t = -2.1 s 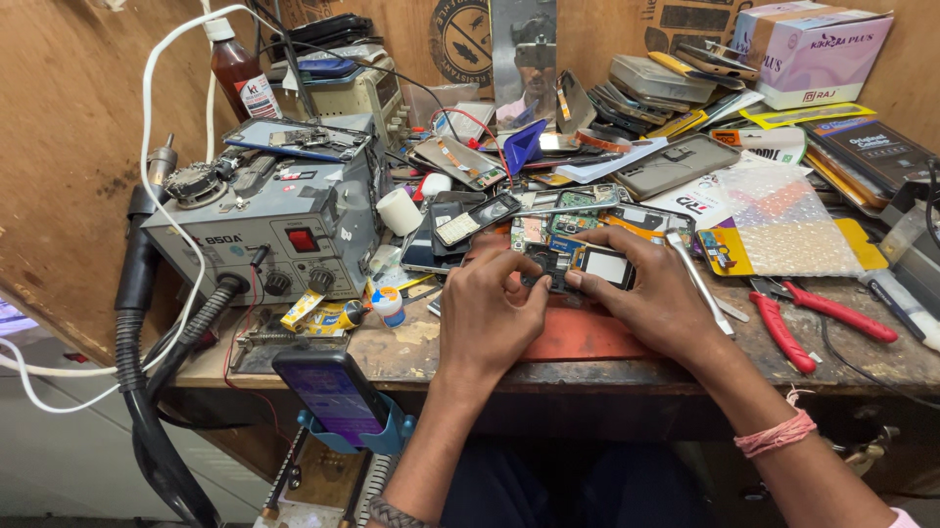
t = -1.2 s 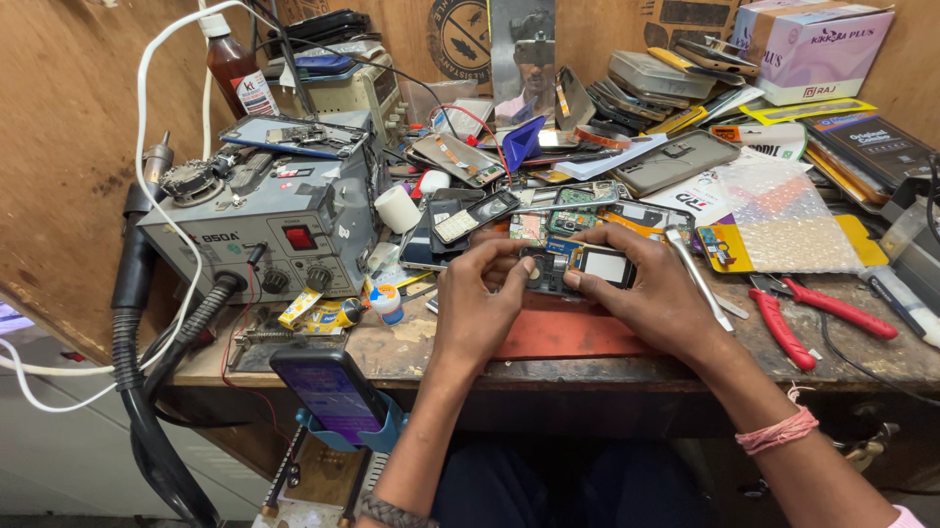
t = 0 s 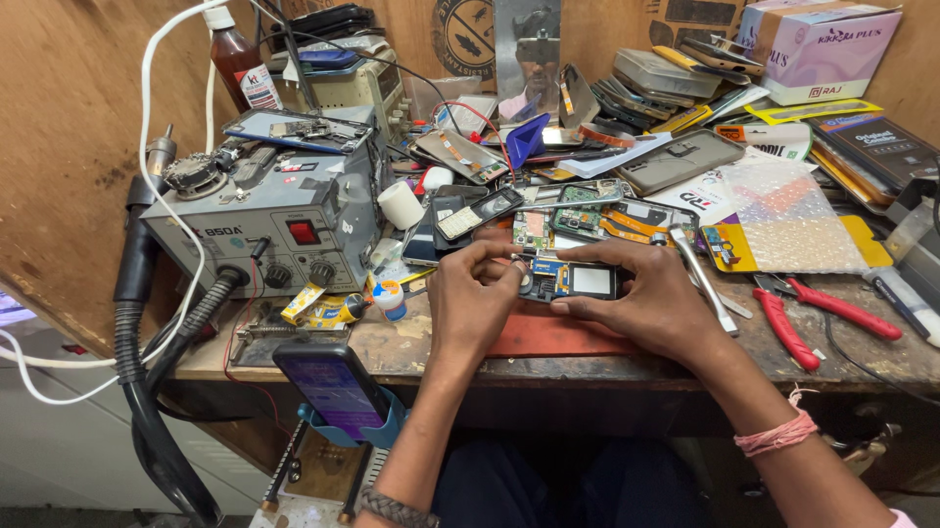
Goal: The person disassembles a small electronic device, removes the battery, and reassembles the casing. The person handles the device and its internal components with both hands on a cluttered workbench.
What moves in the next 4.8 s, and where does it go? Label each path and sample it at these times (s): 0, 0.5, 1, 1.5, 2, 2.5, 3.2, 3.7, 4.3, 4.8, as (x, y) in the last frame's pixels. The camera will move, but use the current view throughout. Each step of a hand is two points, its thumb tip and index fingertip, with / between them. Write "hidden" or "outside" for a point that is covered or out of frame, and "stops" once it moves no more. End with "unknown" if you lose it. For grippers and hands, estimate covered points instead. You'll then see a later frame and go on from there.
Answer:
opened black keypad phone: (568, 279) (568, 277) (566, 295) (564, 300) stops
small black plastic cover piece: hidden hidden (494, 284) hidden hidden hidden hidden (489, 283) (472, 296) (468, 308)
left hand: (519, 266)/(517, 252) (517, 256)/(515, 243) (502, 290)/(504, 273) (527, 308)/(517, 304) (526, 307)/(514, 307) (525, 307)/(515, 307) (523, 309)/(515, 307) (490, 292)/(477, 268) (462, 276)/(463, 269) (435, 328)/(479, 274)
right hand: (563, 309)/(566, 257) (558, 310)/(565, 252) (567, 324)/(562, 277) (567, 328)/(556, 285) (581, 321)/(562, 277) (585, 313)/(561, 271) (575, 303)/(559, 268) (577, 302)/(561, 275) stops

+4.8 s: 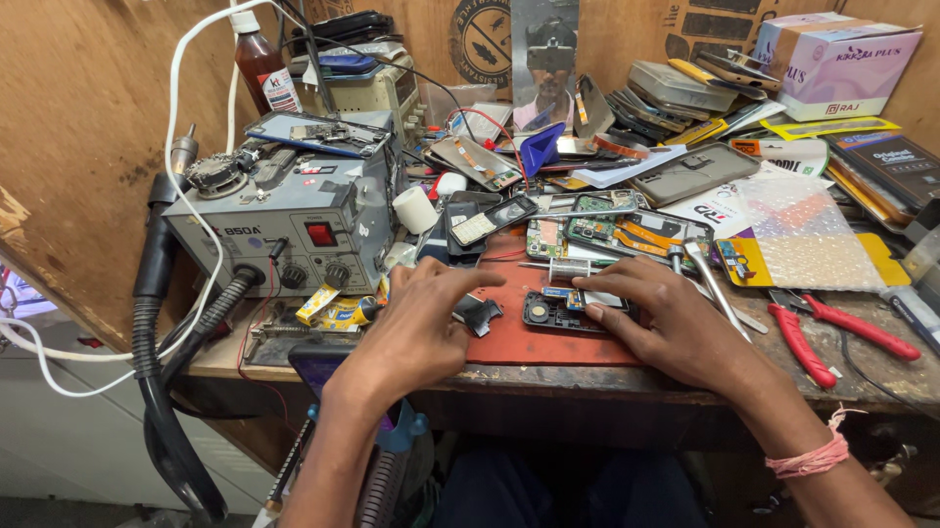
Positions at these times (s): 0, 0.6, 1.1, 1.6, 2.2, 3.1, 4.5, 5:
left hand: (450, 333)/(495, 280) (520, 327)/(523, 305) (528, 326)/(535, 306) (533, 315)/(539, 302) (531, 325)/(533, 304) (533, 322)/(538, 305) (541, 322)/(535, 288) (539, 320)/(524, 300)
right hand: (592, 313)/(580, 285) (593, 314)/(574, 280) (594, 312)/(574, 280) (596, 312)/(574, 283) (590, 320)/(578, 282) (585, 346)/(572, 293) (591, 338)/(580, 279) (592, 338)/(585, 278)

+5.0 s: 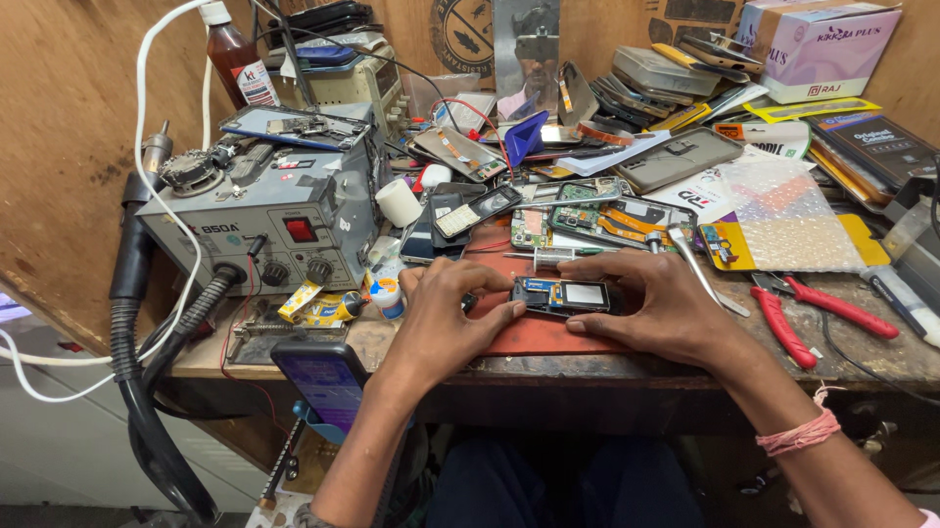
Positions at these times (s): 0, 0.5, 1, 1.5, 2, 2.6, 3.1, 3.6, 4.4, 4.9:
opened black keypad phone: (562, 296) (564, 297) (564, 296) (564, 298) (567, 297) (569, 294) (567, 293) (565, 292) (565, 289) (562, 270)
left hand: (522, 312)/(507, 293) (525, 314)/(505, 289) (531, 315)/(520, 283) (532, 316)/(514, 287) (535, 315)/(521, 270) (529, 300)/(526, 262) (520, 297)/(521, 262) (524, 295)/(512, 279) (523, 284)/(519, 251) (526, 257)/(529, 235)
right hand: (575, 329)/(567, 269) (579, 326)/(558, 268) (577, 324)/(561, 269) (571, 328)/(560, 280) (575, 325)/(565, 271) (575, 324)/(564, 272) (567, 325)/(558, 269) (569, 314)/(566, 270) (546, 287)/(553, 259) (550, 252)/(540, 246)

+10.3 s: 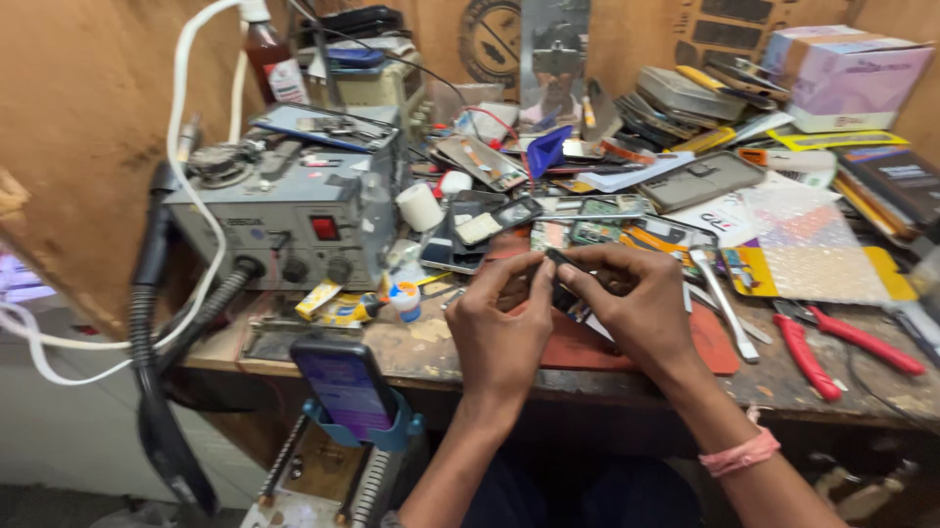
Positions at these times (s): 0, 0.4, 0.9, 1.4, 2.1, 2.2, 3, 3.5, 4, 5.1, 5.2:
left hand: (548, 265)/(540, 252) (547, 257)/(542, 256) (552, 248)/(548, 239) (557, 248)/(552, 233) (551, 250)/(546, 240) (551, 248)/(539, 239) (546, 246)/(548, 224) (538, 248)/(538, 233) (543, 248)/(544, 230) (550, 259)/(544, 233) (545, 257)/(540, 232)

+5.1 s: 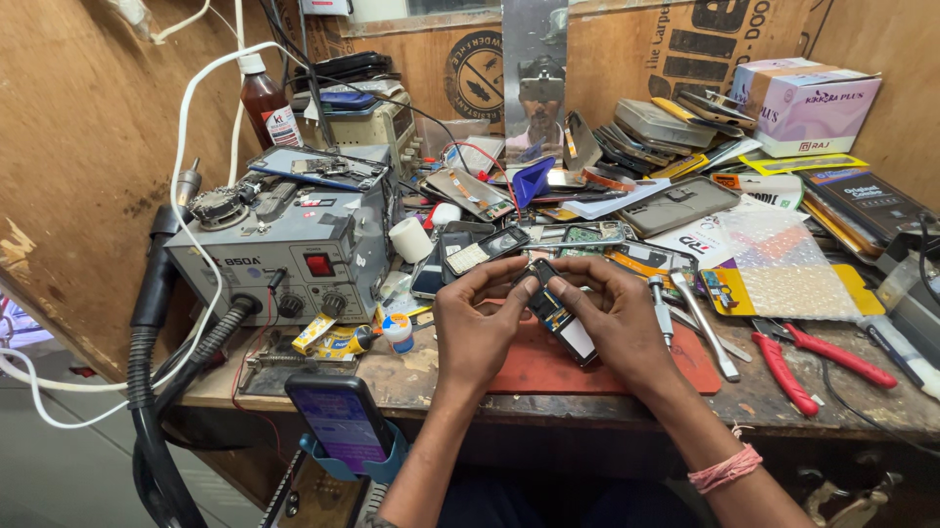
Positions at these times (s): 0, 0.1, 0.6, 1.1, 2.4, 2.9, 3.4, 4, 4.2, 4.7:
opened black keypad phone: (560, 314) (555, 313) (551, 287) (556, 290) (554, 292) (558, 292) (551, 293) (553, 287) (552, 287) (554, 280)
left hand: (533, 283)/(526, 258) (527, 281)/(522, 257) (511, 272)/(505, 252) (511, 274)/(507, 252) (514, 279)/(510, 258) (519, 281)/(516, 259) (520, 280)/(517, 259) (524, 288)/(524, 255) stops
right hand: (553, 287)/(546, 265) (549, 289)/(546, 261) (534, 308)/(565, 262) (536, 313)/(550, 257) (537, 312)/(545, 258) (537, 315)/(547, 262) (539, 296)/(539, 258) (526, 273)/(525, 253) (523, 275)/(526, 257) (531, 268)/(542, 264)

